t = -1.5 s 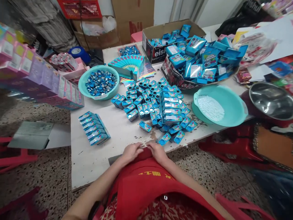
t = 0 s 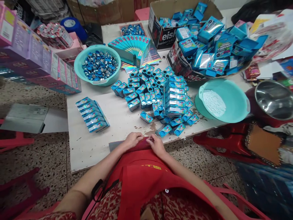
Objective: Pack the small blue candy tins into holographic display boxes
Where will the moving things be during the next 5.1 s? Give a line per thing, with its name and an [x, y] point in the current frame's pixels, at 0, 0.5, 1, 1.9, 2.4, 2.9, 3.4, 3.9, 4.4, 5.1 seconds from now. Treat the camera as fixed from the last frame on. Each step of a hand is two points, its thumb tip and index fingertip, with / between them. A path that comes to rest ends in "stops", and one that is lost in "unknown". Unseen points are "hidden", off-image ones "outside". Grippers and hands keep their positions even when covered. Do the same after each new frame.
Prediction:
holographic sticker sheet: [135, 145] [113, 137] [112, 153] [132, 149] [134, 143] [134, 145] [134, 144] [137, 137] stops
small holographic seal sticker: hidden hidden hidden hidden hidden hidden [151, 140] [171, 96] [174, 82] [174, 84]
left hand: [142, 137]/[142, 140] [101, 138]/[107, 134] [108, 147]/[110, 147] [117, 147]/[119, 146] [141, 135]/[143, 136] [141, 134]/[143, 135] [143, 129]/[145, 127] [165, 98]/[163, 94] [171, 84]/[170, 86] [164, 87]/[165, 84]
right hand: [147, 140]/[146, 137] [118, 171]/[114, 171] [114, 123]/[115, 119] [146, 137]/[146, 138] [150, 134]/[146, 131] [148, 140]/[143, 134] [152, 138]/[151, 140] [181, 97]/[181, 101] [180, 82]/[179, 85] [177, 82]/[182, 82]

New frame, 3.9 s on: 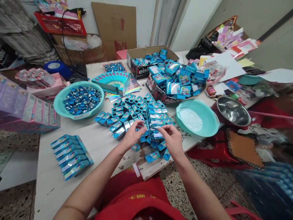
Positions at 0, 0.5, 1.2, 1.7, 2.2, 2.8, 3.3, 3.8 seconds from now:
holographic sticker sheet: [126, 179] [126, 179] [126, 179] [126, 179] [124, 182] [122, 185] [120, 184] [120, 184]
small holographic seal sticker: [152, 126] [153, 112] [155, 111] hidden hidden hidden hidden hidden
small holographic seal sticker: hidden hidden hidden hidden hidden [135, 170] [150, 113] [152, 105]
left hand: [147, 129]/[145, 124] [151, 114]/[150, 115] [147, 114]/[147, 111] [133, 147]/[132, 149] [127, 167]/[128, 172] [131, 162]/[133, 157] [146, 113]/[147, 112] [148, 107]/[148, 105]
right hand: [160, 128]/[161, 130] [157, 111]/[157, 113] [156, 109]/[161, 108] [165, 118]/[167, 113] [135, 172]/[129, 167] [138, 168]/[139, 170] [153, 111]/[155, 114] [154, 104]/[158, 103]

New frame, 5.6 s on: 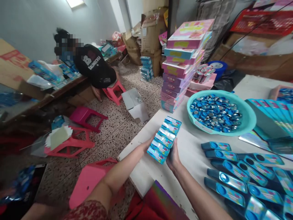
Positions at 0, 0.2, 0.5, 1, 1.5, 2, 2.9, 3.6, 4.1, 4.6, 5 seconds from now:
holographic sticker sheet: [165, 203] [165, 203] [165, 203] [168, 216] [166, 210] [172, 208] [169, 205] stops
stack of filled display boxes: [164, 139] [159, 131] [159, 120] [159, 117] stops
fanned stack of nested display boxes: [275, 119] [275, 119] [275, 119] [275, 119] [275, 119] [275, 119] [275, 119] [289, 118] outside outside outside
three blue candy tins: hidden hidden hidden hidden hidden hidden [230, 191] [223, 194] stops
left hand: [159, 130]/[170, 139] [158, 125]/[164, 132] [143, 123]/[145, 126] [154, 213]/[152, 182] [145, 192]/[146, 186] [186, 211]/[182, 212] [224, 190]/[234, 176] outside unknown

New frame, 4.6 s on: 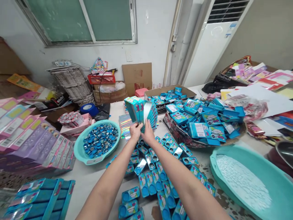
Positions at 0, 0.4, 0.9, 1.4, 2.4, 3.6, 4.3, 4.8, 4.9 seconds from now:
fanned stack of nested display boxes: [147, 112] [146, 117] [129, 124] stops
blue holographic display box: [134, 110] [134, 129] [79, 203] [95, 203] stops
blue holographic display box: [141, 111] [141, 129] [168, 179] [178, 189] [179, 187] [179, 187] [179, 187] [179, 185] outside
three blue candy tins: [130, 207] [130, 207] [130, 207] [136, 204] [90, 214] [90, 188] stops
three blue candy tins: hidden hidden [118, 172] [118, 172] [118, 172] [119, 202] [121, 195] [119, 194] [105, 202]
left hand: [142, 123]/[140, 127] [133, 153]/[127, 158] [83, 218]/outside outside/[135, 193] outside/[88, 189] [120, 217]/[124, 185] [124, 211]/[126, 182] [126, 202]/[123, 177] [108, 204]/[101, 178]
right hand: [142, 131]/[146, 119] [138, 140]/[138, 131] [162, 185]/[157, 180] [184, 197]/[185, 190] outside/[119, 210] [126, 189]/[132, 179] [122, 194]/[127, 178] [185, 192]/[187, 192] [164, 214]/[165, 212]

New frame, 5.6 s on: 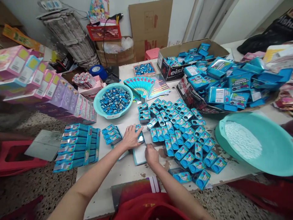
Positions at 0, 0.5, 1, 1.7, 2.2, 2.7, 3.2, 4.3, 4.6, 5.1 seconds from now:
blue holographic display box: [140, 149] [138, 143] stops
pair of blue candy tins: [157, 134] [158, 133] [157, 132] [159, 139] [142, 148] [140, 146] stops
blue candy tin: hidden hidden hidden hidden [167, 133] [166, 135] [146, 157] [142, 156] stops
blue candy tin: [182, 177] [182, 177] [182, 177] [182, 177] [182, 177] [182, 177] [182, 177] [183, 176] [120, 158] [115, 145]
pair of blue candy tins: hidden hidden hidden hidden hidden hidden [202, 175] [200, 175] [192, 181] [155, 174]
left hand: [141, 142]/[143, 127] [160, 140]/[156, 129] [158, 136]/[152, 127] [158, 146]/[155, 132] [140, 154]/[143, 141] [176, 151]/[161, 134] [140, 163]/[148, 152] [172, 180]/[177, 171] [118, 163]/[118, 153] [115, 148]/[114, 140]
right hand: [148, 148]/[146, 146] [167, 160]/[164, 152] [170, 153]/[169, 146] [170, 152]/[174, 148] [147, 161]/[145, 160] [156, 180]/[153, 177] [163, 185]/[158, 185] [207, 177]/[197, 163] [198, 184]/[193, 173] [159, 176]/[157, 162]

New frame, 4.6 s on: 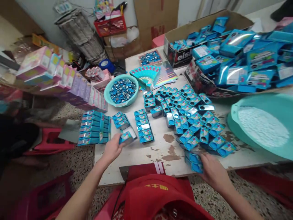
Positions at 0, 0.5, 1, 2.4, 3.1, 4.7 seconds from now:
blue candy tin: [126, 137] [123, 128] [117, 128] stops
pair of blue candy tins: [194, 161] [155, 150] [121, 135] stops
left hand: [125, 142]/[125, 135] [123, 131]/[123, 125] [127, 148]/[128, 144] [117, 139]/[121, 132] [122, 140]/[121, 140] [116, 126]/[118, 123]
right hand: [201, 165]/[196, 155] [160, 152]/[158, 141] [122, 140]/[120, 131] [123, 138]/[120, 138] [121, 131]/[127, 127] unknown

